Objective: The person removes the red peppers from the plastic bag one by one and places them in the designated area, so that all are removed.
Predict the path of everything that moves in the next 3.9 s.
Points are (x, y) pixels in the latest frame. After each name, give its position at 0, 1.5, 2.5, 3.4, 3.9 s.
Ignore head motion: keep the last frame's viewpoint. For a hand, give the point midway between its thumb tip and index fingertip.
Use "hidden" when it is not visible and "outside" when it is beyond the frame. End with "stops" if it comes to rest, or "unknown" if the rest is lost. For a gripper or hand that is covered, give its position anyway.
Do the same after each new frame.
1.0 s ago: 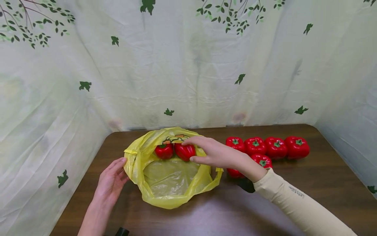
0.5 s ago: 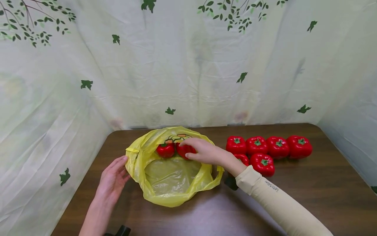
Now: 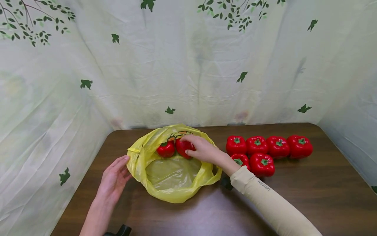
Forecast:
red bell pepper: (185, 149) (183, 158) (181, 164) (199, 164) (214, 164)
right hand: (178, 146) (175, 155) (178, 163) (197, 163) (212, 164)

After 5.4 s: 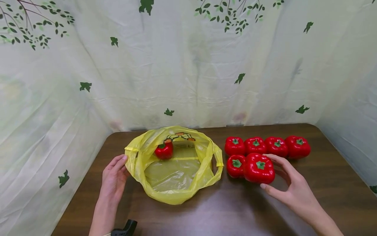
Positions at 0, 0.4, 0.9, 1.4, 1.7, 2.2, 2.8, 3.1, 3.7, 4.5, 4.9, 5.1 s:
red bell pepper: (259, 168) (282, 173) (293, 175) (288, 170) (286, 168) stops
right hand: (258, 170) (279, 172) (289, 175) (285, 171) (283, 168) (284, 167) (278, 162) (263, 163) (234, 160) (199, 154) (183, 149) (175, 149)

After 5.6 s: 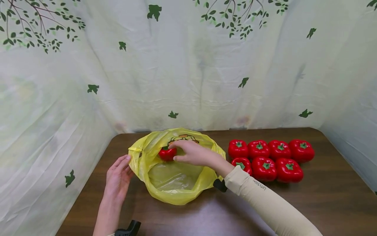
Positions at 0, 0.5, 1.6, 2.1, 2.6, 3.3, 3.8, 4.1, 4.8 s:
red bell pepper: (167, 153) (167, 152) (166, 155) (165, 154) (165, 159) (167, 161) (170, 159) (176, 161) (194, 162)
right hand: (166, 154) (164, 150) (159, 154) (160, 153) (161, 157) (162, 160) (166, 157) (171, 159) (189, 161)

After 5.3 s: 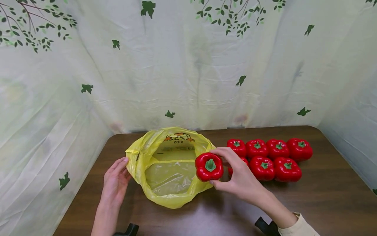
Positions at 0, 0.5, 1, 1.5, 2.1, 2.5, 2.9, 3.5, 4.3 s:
red bell pepper: (209, 167) (235, 166) (258, 163) (288, 158) (323, 164) (324, 170) (320, 174) (314, 173) (309, 170)
right hand: (204, 167) (230, 166) (253, 162) (285, 158) (318, 163) (320, 167) (316, 172) (310, 172) (307, 168)

